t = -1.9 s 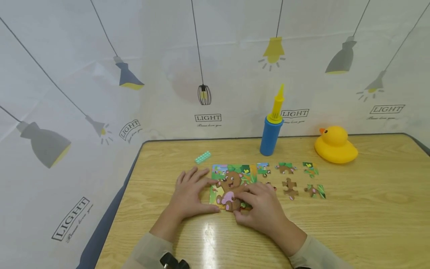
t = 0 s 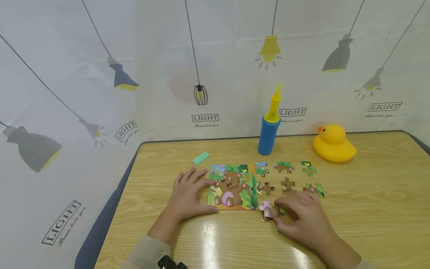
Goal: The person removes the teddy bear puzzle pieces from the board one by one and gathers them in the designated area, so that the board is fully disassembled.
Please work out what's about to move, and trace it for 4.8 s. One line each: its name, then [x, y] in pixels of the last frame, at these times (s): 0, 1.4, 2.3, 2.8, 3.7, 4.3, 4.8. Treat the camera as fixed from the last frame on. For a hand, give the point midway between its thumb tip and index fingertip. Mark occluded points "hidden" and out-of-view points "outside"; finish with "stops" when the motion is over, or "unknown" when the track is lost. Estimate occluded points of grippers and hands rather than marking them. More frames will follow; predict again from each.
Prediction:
pink and brown bear belly puzzle piece: [270, 211] [291, 212] stops
right hand: [273, 207] [293, 209] [276, 204] [260, 202] [249, 197] stops

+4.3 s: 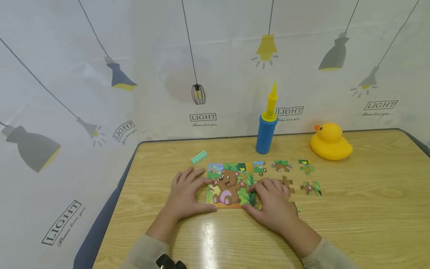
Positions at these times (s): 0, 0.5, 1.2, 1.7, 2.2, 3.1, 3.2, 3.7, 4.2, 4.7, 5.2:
green leafy corner puzzle piece: [247, 198] [247, 198] [247, 198] [245, 198] [243, 196] [246, 196] [248, 197] [274, 201] [282, 207] [293, 208] [317, 211]
right hand: [245, 196] [245, 196] [246, 197] [246, 193] [244, 195] [247, 196] [249, 197] [273, 201] [281, 207] [292, 209] [315, 210]

